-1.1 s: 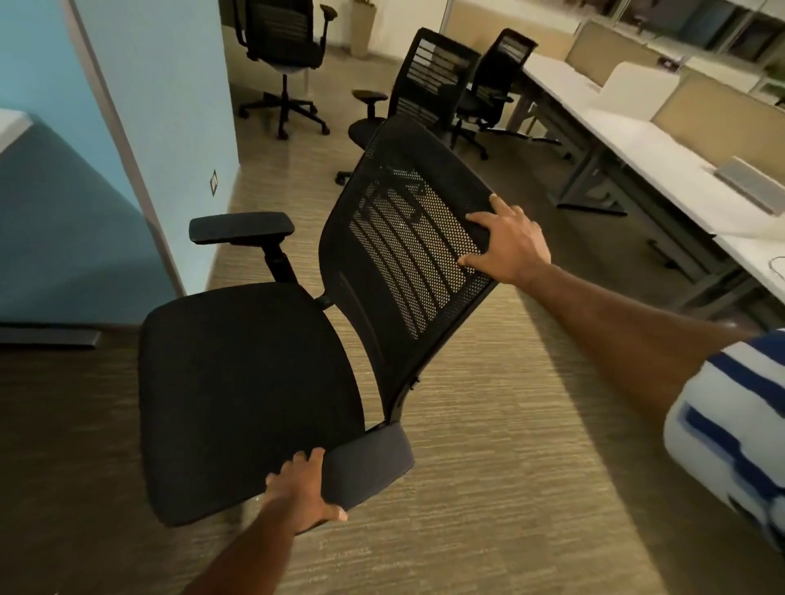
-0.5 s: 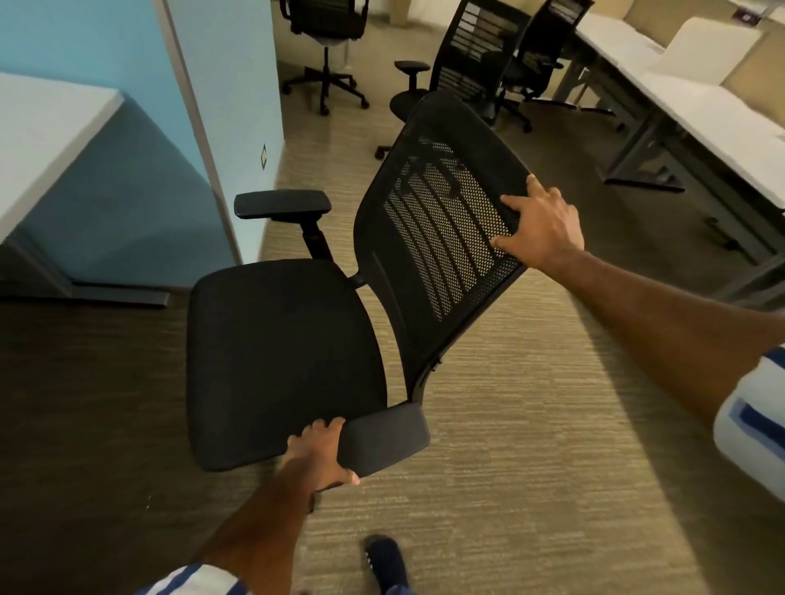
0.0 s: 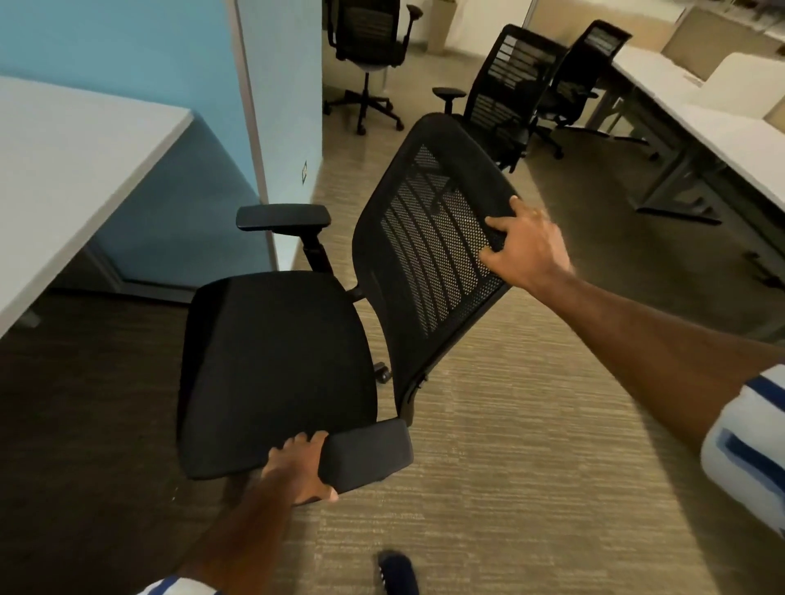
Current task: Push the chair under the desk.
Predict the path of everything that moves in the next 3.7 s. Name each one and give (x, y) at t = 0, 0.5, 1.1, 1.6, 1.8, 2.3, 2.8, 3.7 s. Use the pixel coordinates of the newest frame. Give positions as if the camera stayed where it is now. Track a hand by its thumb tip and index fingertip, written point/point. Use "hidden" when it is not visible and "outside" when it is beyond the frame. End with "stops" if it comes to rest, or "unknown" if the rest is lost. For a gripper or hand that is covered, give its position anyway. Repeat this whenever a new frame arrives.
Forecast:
black mesh-back office chair: (353, 313) (294, 313) (225, 322) (192, 304) (189, 302) (218, 304) (178, 297) (80, 277)
left hand: (338, 496)/(323, 429) (277, 502)/(262, 434) (197, 498)/(164, 444) (222, 301)/(200, 296) (298, 216)/(295, 217) (308, 236)/(260, 230) (243, 225)/(191, 199) (41, 223)/outside
right hand: (482, 251)/(489, 218) (408, 243)/(415, 213) (333, 226)/(328, 217) (283, 234)/(272, 231) (280, 229)/(267, 221) (281, 174)/(278, 153) (221, 168)/(215, 154) (61, 172)/(72, 156)

